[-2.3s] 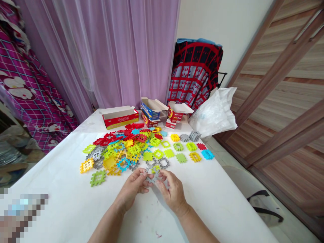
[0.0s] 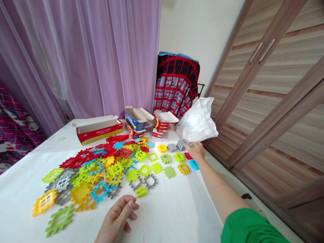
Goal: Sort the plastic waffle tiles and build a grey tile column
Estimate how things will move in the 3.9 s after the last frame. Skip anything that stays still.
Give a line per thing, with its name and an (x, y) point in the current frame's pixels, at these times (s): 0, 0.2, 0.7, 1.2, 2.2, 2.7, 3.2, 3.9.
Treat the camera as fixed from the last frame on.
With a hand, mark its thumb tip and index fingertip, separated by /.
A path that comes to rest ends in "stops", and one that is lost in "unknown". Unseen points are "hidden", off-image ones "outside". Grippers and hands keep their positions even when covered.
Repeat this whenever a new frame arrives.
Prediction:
left hand: (134, 198)/(136, 201) (134, 199)/(136, 203) (134, 199)/(136, 202) (134, 200)/(135, 202) (131, 198)/(131, 199) (131, 208)/(131, 206) (122, 213)/(123, 213) (113, 198)/(113, 194)
right hand: (186, 144)/(189, 144) (184, 144)/(187, 143) (184, 144)/(187, 142) (183, 144)/(187, 142) (169, 188)/(164, 189) (169, 192)/(164, 192) (167, 195)/(163, 194) (161, 190)/(155, 192)

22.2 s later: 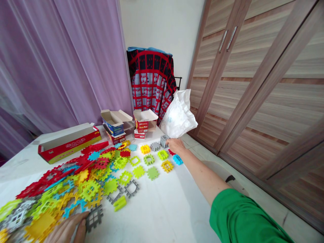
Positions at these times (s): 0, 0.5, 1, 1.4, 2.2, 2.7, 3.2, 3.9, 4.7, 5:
grey four-pane waffle tile: (94, 218) (94, 218) (94, 218) (94, 218) (94, 218) (98, 215) (115, 204) (116, 203) (119, 206) (117, 203)

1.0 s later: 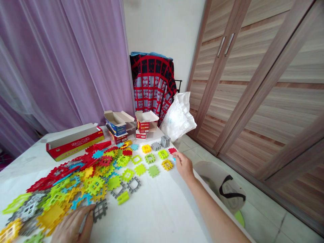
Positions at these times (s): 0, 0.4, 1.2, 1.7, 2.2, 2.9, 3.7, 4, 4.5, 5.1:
grey four-pane waffle tile: (100, 210) (100, 210) (100, 210) (102, 208) (118, 198) (120, 197) (122, 200) (120, 197) (123, 198) (145, 175)
left hand: (91, 216)/(93, 209) (90, 217)/(93, 211) (94, 229)/(97, 221) (95, 203)/(99, 212) (110, 198)/(111, 197) (113, 201)/(116, 198) (115, 208)/(115, 219) (114, 205)/(116, 218) (116, 206)/(119, 222) (103, 201)/(114, 205)
right hand: (176, 156)/(171, 155) (159, 197)/(150, 197) (161, 198)/(156, 197) (157, 202)/(151, 200) (124, 210)/(124, 188) (128, 201)/(123, 194) (132, 196)/(129, 193) (124, 206)/(125, 189) (125, 209)/(126, 188) (146, 181)/(149, 171)

